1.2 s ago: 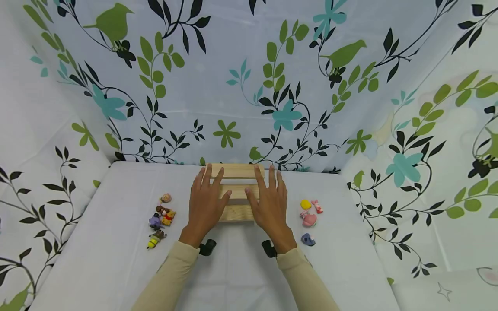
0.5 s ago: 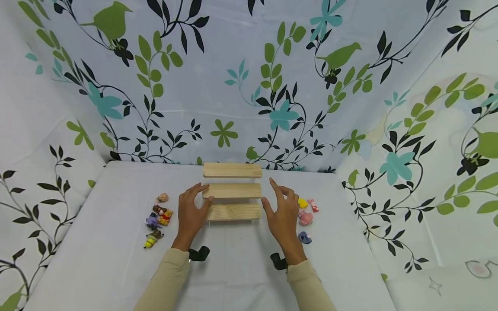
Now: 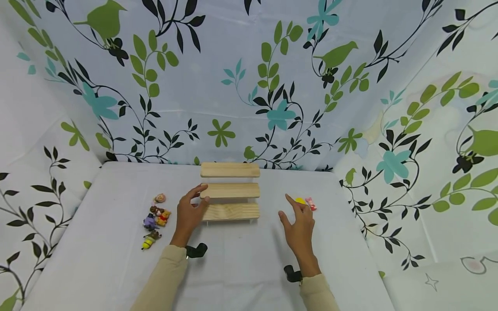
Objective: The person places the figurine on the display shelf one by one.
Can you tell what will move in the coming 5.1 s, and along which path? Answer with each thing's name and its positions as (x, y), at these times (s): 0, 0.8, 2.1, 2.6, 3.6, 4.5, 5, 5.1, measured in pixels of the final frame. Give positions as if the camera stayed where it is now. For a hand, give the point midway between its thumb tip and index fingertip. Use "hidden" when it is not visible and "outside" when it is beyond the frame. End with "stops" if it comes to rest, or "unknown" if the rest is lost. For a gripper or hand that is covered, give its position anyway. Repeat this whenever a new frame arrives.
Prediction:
small pink Piglet figurine: (311, 204) (311, 204) (312, 204) (309, 200) (296, 179) (277, 170) (262, 167) (258, 167)
right hand: (277, 204) (308, 203) (306, 204) (306, 201) (292, 179) (272, 170) (256, 166) (253, 166)

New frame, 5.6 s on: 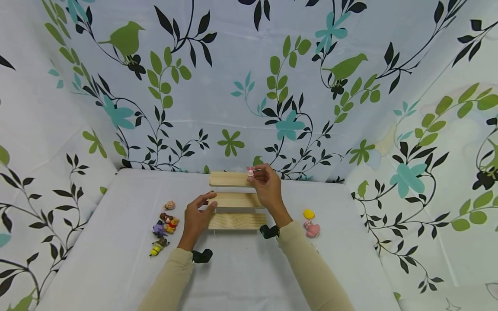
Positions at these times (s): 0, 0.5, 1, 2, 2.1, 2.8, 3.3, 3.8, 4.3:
small pink Piglet figurine: (251, 174) (233, 172) (221, 173) (217, 177) stops
right hand: (246, 173) (229, 173) (217, 174) (218, 175) (221, 175) (250, 178) (274, 186) (293, 202) (306, 217)

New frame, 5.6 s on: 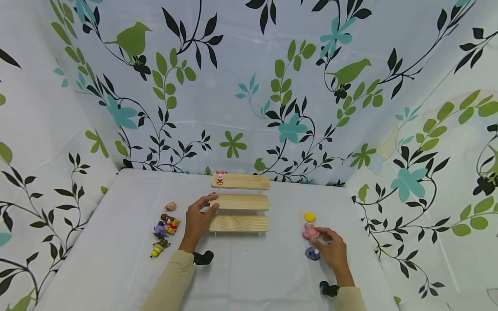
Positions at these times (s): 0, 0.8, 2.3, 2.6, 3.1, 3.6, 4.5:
pink figurine with green top: (310, 232) (309, 230) (310, 221) (308, 214) (300, 204) (293, 197) (272, 184)
right hand: (310, 233) (308, 228) (307, 219) (303, 212) (295, 201) (288, 194) (267, 181)

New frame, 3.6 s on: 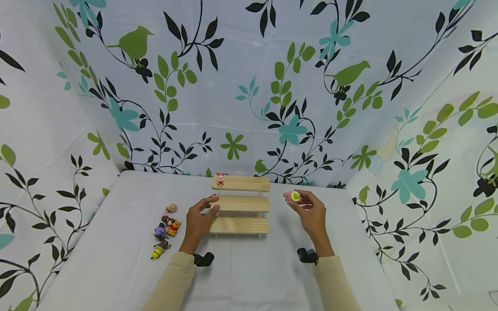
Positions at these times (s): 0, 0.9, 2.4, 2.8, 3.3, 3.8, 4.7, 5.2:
pink figurine with green top: (293, 198) (272, 185) (243, 179) stops
right hand: (288, 195) (267, 183) (239, 177) (238, 177) (239, 178) (239, 178) (251, 175) (271, 182)

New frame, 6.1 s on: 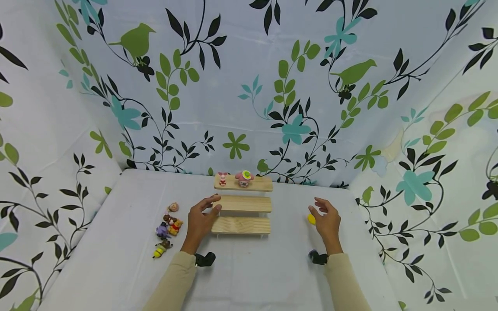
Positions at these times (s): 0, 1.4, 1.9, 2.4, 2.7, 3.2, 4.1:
round yellow figurine: (311, 219) (308, 219) (307, 222) (306, 215) (304, 209) (298, 198) (273, 183)
right hand: (308, 201) (302, 217) (303, 220) (302, 213) (300, 206) (294, 195) (269, 181)

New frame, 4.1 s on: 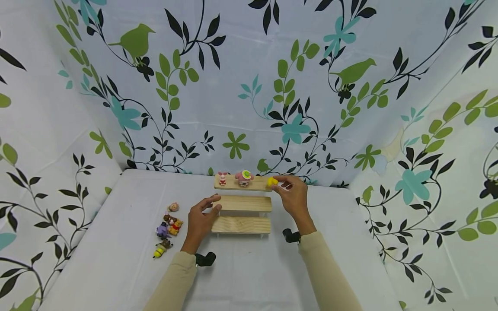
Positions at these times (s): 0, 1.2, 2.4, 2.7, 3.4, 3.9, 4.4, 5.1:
right hand: (268, 181) (260, 180) (283, 184) (294, 191) (311, 211) (314, 228) (314, 239) (306, 247)

